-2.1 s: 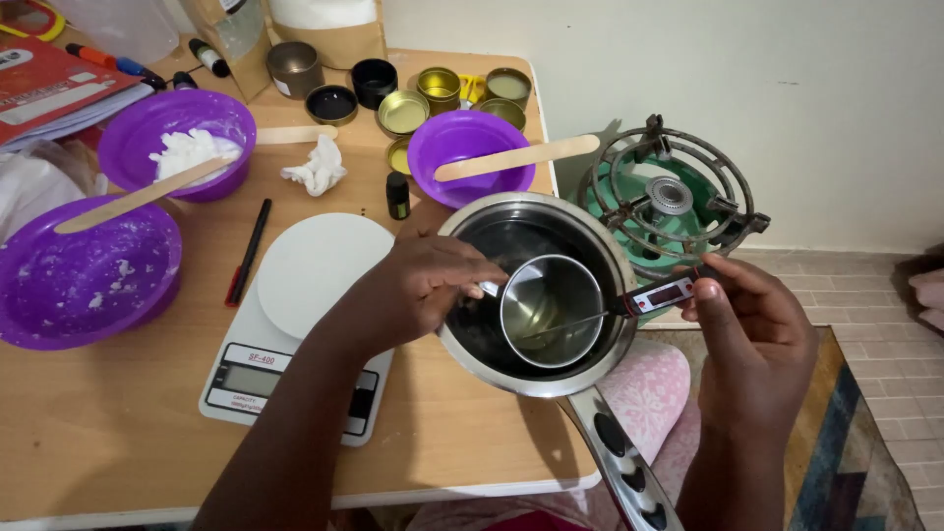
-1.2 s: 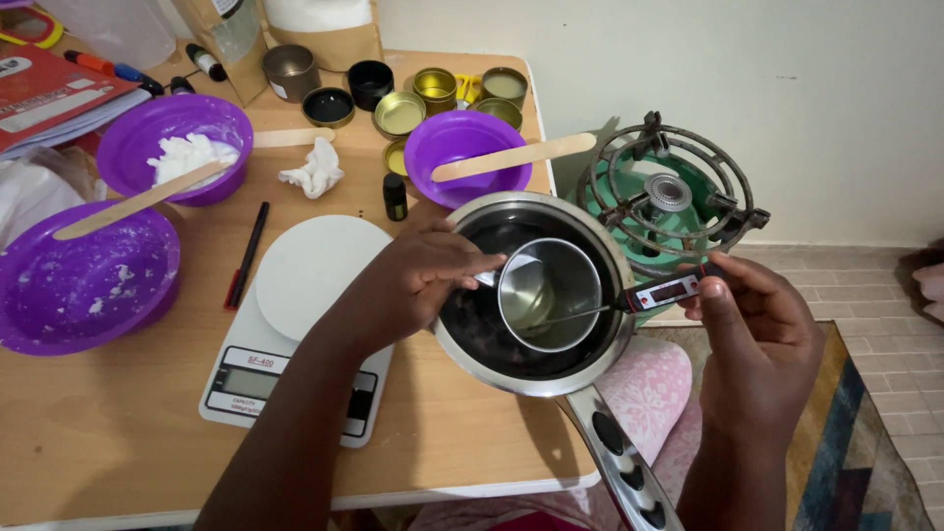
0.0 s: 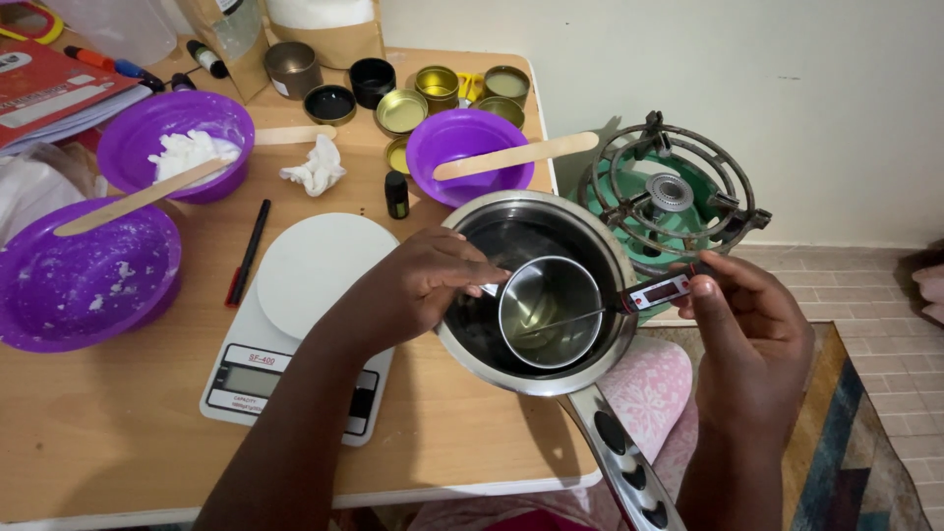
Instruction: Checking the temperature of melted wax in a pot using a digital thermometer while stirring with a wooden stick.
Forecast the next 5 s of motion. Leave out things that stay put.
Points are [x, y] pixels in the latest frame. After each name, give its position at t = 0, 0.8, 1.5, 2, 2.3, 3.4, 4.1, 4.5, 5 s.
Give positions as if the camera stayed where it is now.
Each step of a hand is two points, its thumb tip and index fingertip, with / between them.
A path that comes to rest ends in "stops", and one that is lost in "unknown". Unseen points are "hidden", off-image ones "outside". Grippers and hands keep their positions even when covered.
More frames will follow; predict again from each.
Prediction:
digital probe thermometer: [659, 292] [658, 292] [681, 288] [669, 291] [671, 288] [664, 290] stops
right hand: [697, 281]/[707, 256] [697, 282]/[705, 255] [728, 279]/[740, 259] [715, 280]/[723, 259] [714, 278]/[724, 257] [708, 278]/[717, 255] [706, 279]/[714, 255] stops

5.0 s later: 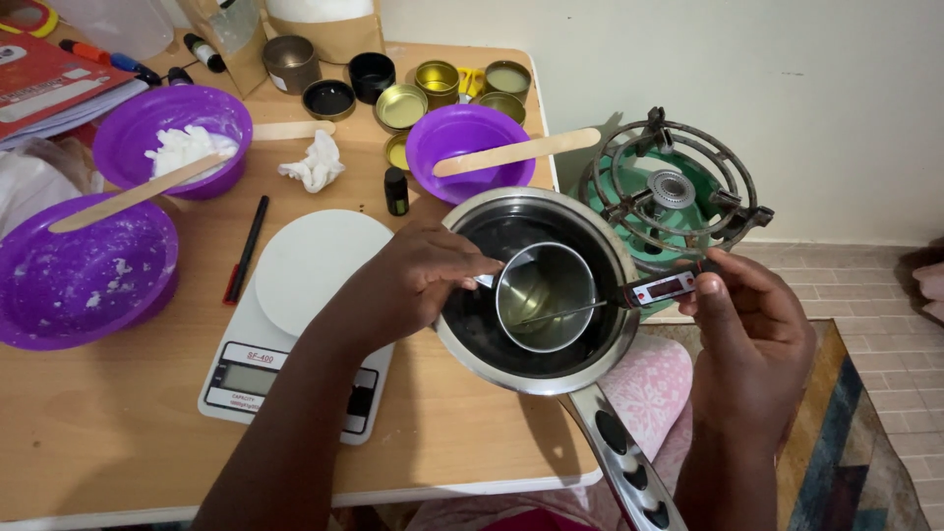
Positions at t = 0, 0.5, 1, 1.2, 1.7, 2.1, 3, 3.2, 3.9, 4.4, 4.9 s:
small metal pouring cup: [546, 296] [540, 292] [536, 283] [538, 285] [544, 295] [546, 296] [545, 294] [541, 293] [536, 275] [539, 278] [544, 287]
left hand: [453, 273]/[504, 268] [452, 271]/[498, 261] [456, 264]/[495, 260] [450, 266]/[495, 262] [447, 276]/[501, 266] [446, 274]/[501, 268] [449, 276]/[503, 267] [447, 273]/[499, 263] [445, 266]/[492, 250] [446, 262]/[492, 256] [453, 270]/[500, 261]

